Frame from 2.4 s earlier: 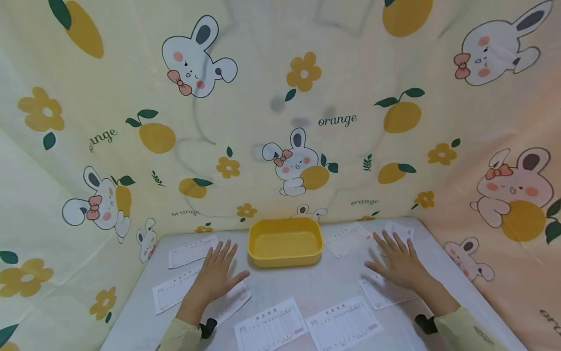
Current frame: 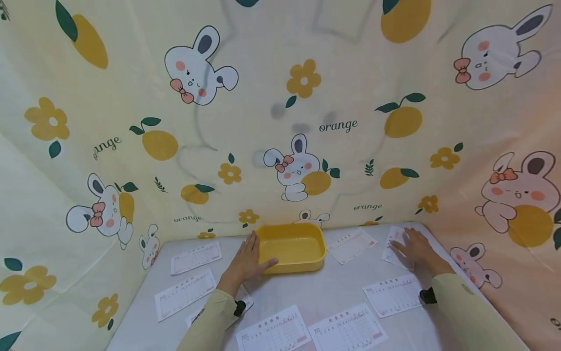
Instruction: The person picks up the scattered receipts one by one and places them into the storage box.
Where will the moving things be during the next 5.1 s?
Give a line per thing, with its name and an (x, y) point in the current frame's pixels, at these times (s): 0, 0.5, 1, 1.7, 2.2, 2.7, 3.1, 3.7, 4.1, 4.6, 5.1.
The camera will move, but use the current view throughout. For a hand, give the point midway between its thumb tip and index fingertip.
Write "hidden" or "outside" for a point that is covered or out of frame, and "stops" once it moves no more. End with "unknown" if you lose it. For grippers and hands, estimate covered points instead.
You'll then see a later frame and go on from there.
white paper receipt: (397, 244) (399, 246) (398, 247) (398, 254) (398, 255) (396, 256) (395, 252) (393, 239) (382, 234) (365, 232) (353, 231)
right hand: (404, 236) (409, 237) (409, 241) (407, 245) (417, 247) (424, 241) (427, 234) (426, 227) (413, 225) (396, 227) (384, 228)

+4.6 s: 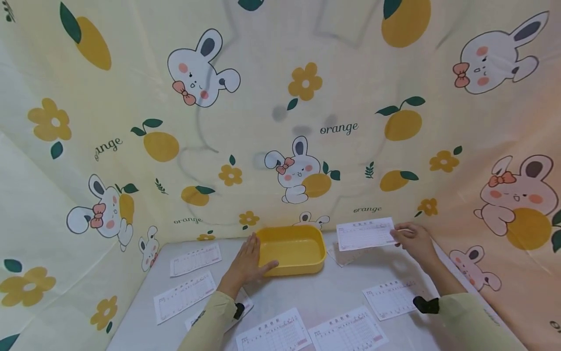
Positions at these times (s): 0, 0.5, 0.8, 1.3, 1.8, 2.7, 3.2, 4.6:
white paper receipt: (366, 234) (354, 233) (346, 233) (335, 234) (321, 236) (303, 245) (297, 245) (295, 249)
right hand: (396, 229) (383, 230) (375, 230) (363, 231) (351, 233) (330, 240) (324, 241) (321, 241)

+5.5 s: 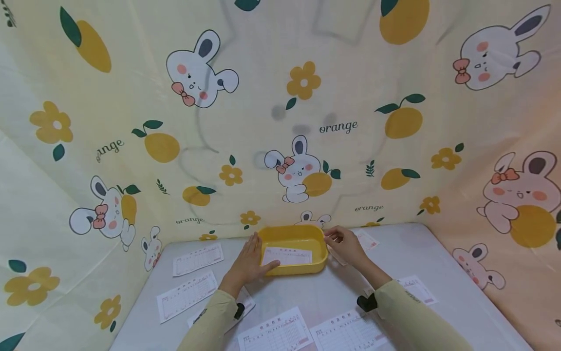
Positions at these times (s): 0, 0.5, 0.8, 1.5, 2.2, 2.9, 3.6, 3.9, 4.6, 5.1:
white paper receipt: (362, 241) (362, 241) (362, 241) (362, 241) (362, 241) (362, 241) (348, 250) stops
right hand: (330, 237) (349, 234) (355, 234) (365, 236) (374, 238) (374, 244) (376, 241) (376, 244) (381, 241) (382, 238)

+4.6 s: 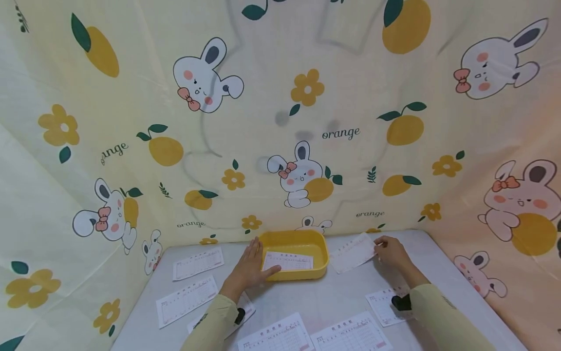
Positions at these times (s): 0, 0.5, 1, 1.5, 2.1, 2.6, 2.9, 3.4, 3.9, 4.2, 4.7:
white paper receipt: (353, 253) (354, 247) (353, 242) (353, 239) (353, 233) (344, 233) (336, 234) (324, 237) (312, 241) (305, 244) (300, 247)
right hand: (382, 246) (383, 243) (385, 239) (385, 236) (386, 231) (377, 231) (369, 233) (356, 237) (344, 241) (337, 243) (329, 246)

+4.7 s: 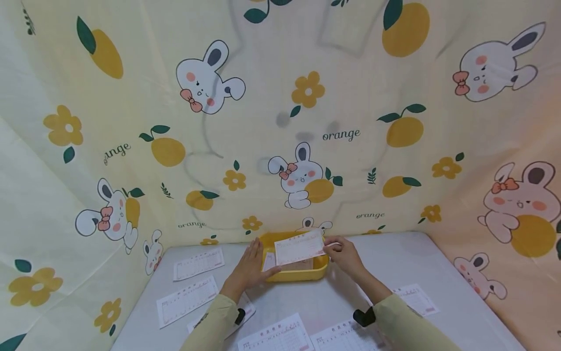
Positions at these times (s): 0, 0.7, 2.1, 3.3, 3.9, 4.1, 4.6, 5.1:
white paper receipt: (300, 248) (297, 251) (296, 262) stops
right hand: (329, 247) (326, 249) (324, 252) (344, 254) (364, 258) (372, 260) (388, 265) (403, 272)

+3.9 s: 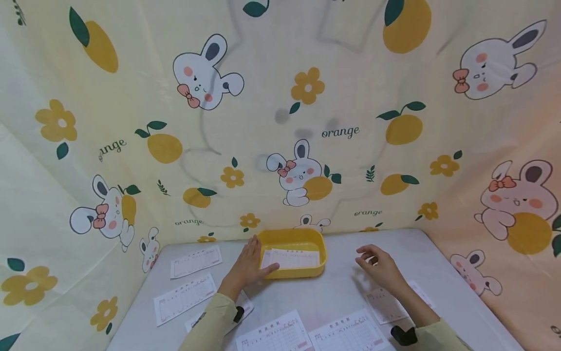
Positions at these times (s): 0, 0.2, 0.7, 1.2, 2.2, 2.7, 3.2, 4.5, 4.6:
white paper receipt: (392, 303) (392, 303) (392, 303) (392, 303) (392, 303) (402, 303) (403, 303) (399, 300) (398, 298)
right hand: (362, 256) (370, 258) (386, 263) (400, 269) (413, 284) (414, 291) (414, 290) (417, 283) (416, 281)

